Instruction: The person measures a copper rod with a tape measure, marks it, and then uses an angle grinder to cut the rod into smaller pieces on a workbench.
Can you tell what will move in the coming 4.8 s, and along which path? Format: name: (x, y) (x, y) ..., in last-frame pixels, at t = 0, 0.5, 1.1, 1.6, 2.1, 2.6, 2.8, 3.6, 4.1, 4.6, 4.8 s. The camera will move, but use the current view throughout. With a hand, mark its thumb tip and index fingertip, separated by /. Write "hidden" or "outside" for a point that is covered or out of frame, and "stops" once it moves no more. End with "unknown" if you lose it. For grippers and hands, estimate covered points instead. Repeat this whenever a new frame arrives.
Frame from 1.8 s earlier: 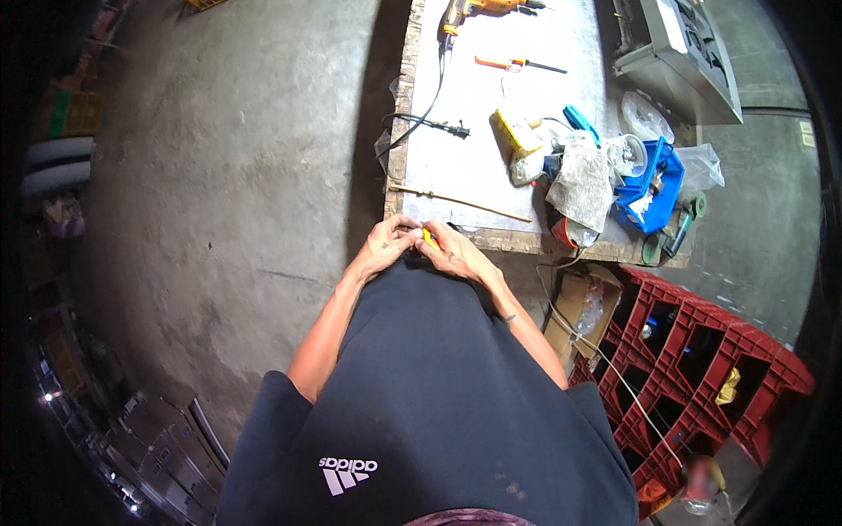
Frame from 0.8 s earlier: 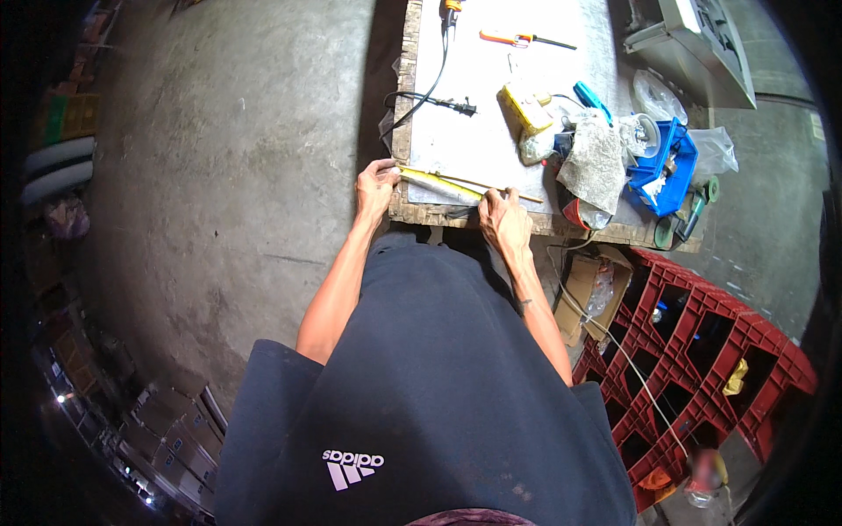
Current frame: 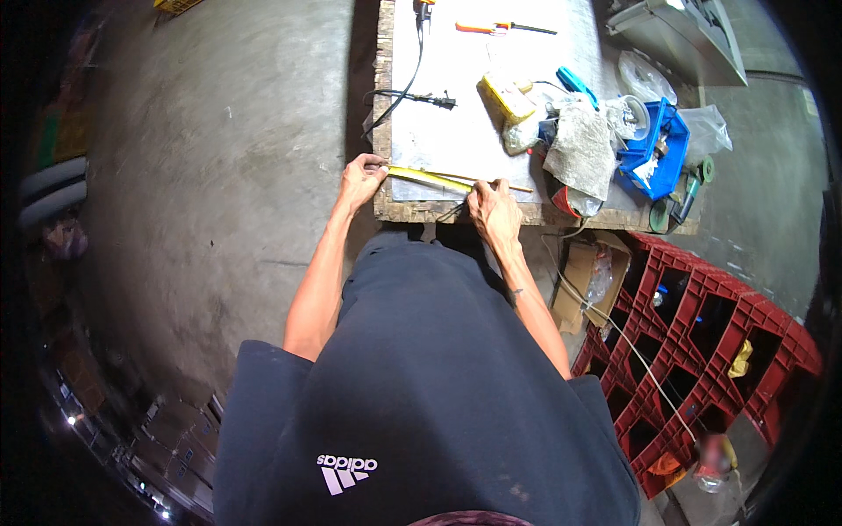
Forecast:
yellow and orange tape measure: (472, 191) (476, 185) (505, 193) (520, 195) (517, 193) (516, 190) (516, 189) (514, 176) stops
left hand: (386, 170)/(382, 162) (385, 165)/(384, 158) (385, 164)/(384, 159) (382, 164)/(383, 159) (382, 162)/(382, 157) (380, 159)/(379, 156) (379, 157)/(378, 157) (384, 144)/(381, 149) (384, 146)/(382, 151) (385, 152)/(377, 148) (382, 155)/(370, 147)
right hand: (473, 194)/(478, 190) (473, 187)/(479, 183) (498, 191)/(505, 185) (512, 192)/(523, 187) (510, 190)/(522, 184) (509, 187)/(522, 180) (509, 186)/(523, 179) (507, 177)/(522, 167) stops

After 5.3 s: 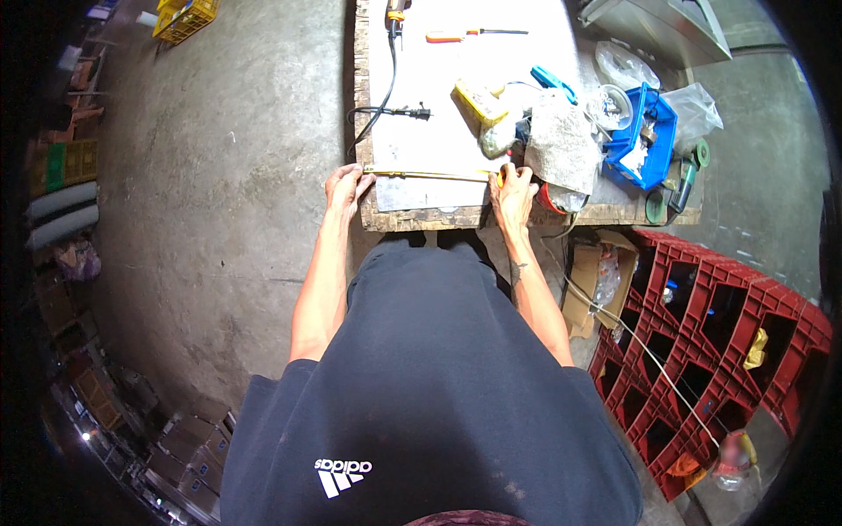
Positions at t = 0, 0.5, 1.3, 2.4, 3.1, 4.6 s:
left hand: (358, 169)/(356, 165) (371, 156)/(369, 148) (444, 180)/(438, 177) (473, 192)/(462, 189) stops

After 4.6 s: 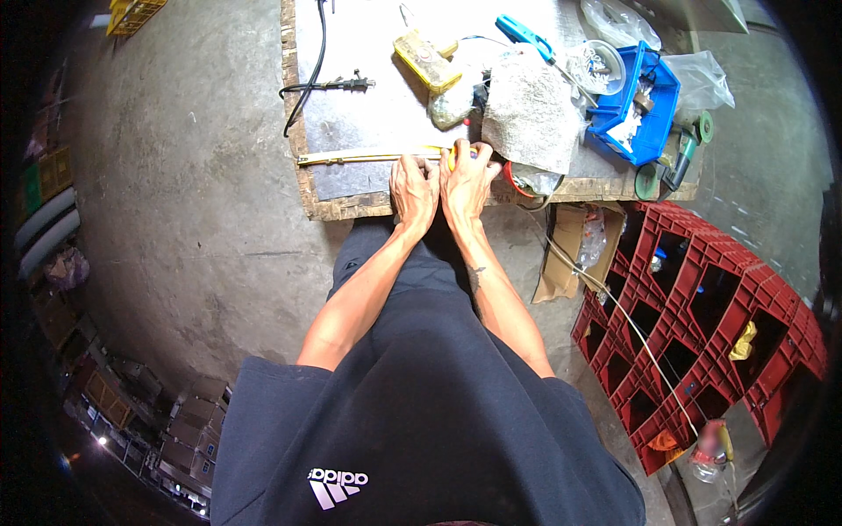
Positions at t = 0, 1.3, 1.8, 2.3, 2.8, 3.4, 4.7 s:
yellow and orange tape measure: (450, 158) (450, 157) (451, 156) (446, 153) (439, 148) (430, 227) (351, 233)
left hand: (431, 164)/(418, 163) (431, 169)/(422, 166) (388, 145)/(384, 132) (362, 145)/(363, 136) (326, 147)/(328, 136) (293, 215)/(288, 217) (303, 190)/(308, 192)
right hand: (444, 156)/(457, 146) (445, 156)/(457, 147) (444, 155)/(458, 145) (438, 151)/(452, 143) (428, 146)/(443, 134) (418, 226)/(434, 215) (331, 247)/(351, 228)

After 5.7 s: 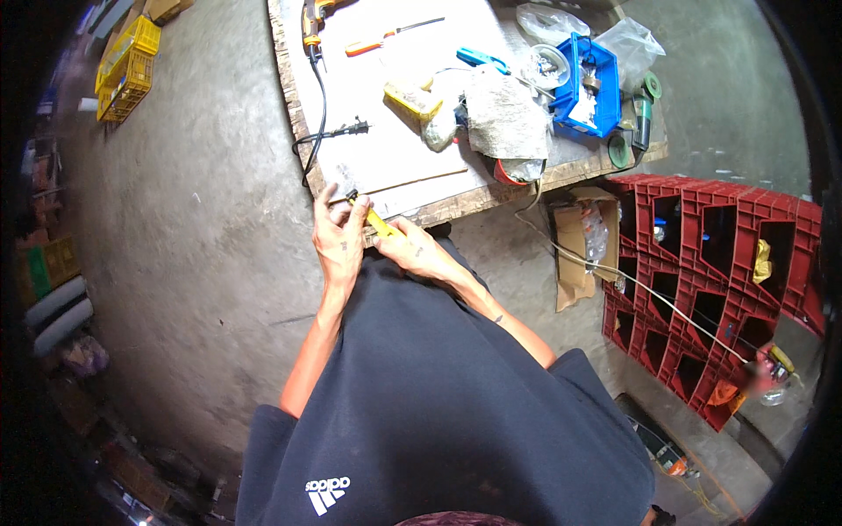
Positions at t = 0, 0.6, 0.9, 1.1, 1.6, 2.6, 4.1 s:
yellow and orange tape measure: (389, 233) (424, 228) (456, 242) (458, 304) (427, 438) (488, 468) (508, 446)
left hand: (362, 199)/(356, 191) (403, 219)/(404, 219) (428, 222)/(432, 219) (427, 279)/(443, 262) (402, 400)/(431, 392) (481, 452)/(490, 439) (484, 409)/(484, 413)
right hand: (378, 242)/(385, 237) (404, 230)/(401, 234) (431, 227)/(424, 229) (443, 269)/(429, 267) (412, 397)/(435, 388) (408, 448)/(402, 435) (468, 426)/(456, 421)

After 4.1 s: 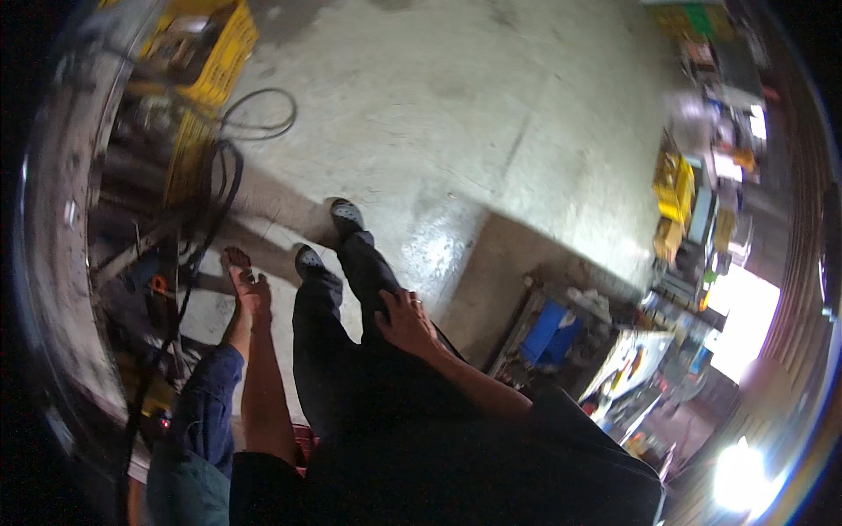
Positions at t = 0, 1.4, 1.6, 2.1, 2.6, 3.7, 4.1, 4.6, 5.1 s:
thin copper rod: (613, 360) (613, 360) (613, 360) (605, 361) (619, 364) (632, 335) (625, 327) stops
left hand: (260, 273)/(247, 266) (606, 312)/(606, 308) (613, 345)/(614, 344) (598, 362)/(599, 361) (608, 366)/(608, 369) (621, 342)/(619, 340) stops
right hand: (378, 313)/(385, 289) (501, 386)/(489, 381) (502, 381)/(489, 376) (510, 374)/(500, 366) (578, 394)/(572, 387) (592, 371)/(585, 369) (600, 362)/(601, 362) stops

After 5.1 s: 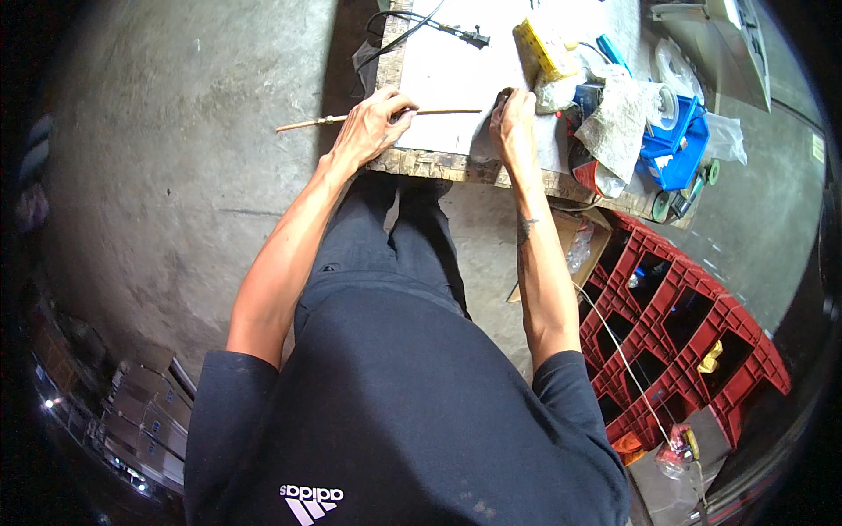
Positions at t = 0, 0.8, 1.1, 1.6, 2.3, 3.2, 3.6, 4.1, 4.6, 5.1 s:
right hand: (502, 107)/(510, 97) (435, 123)/(440, 119) (430, 118)/(438, 115) (430, 118)/(438, 113) (427, 117)/(438, 113) (427, 126)/(439, 121) (426, 116)/(438, 111) (426, 115)/(436, 109) (425, 123)/(436, 118) (504, 143)/(514, 139)

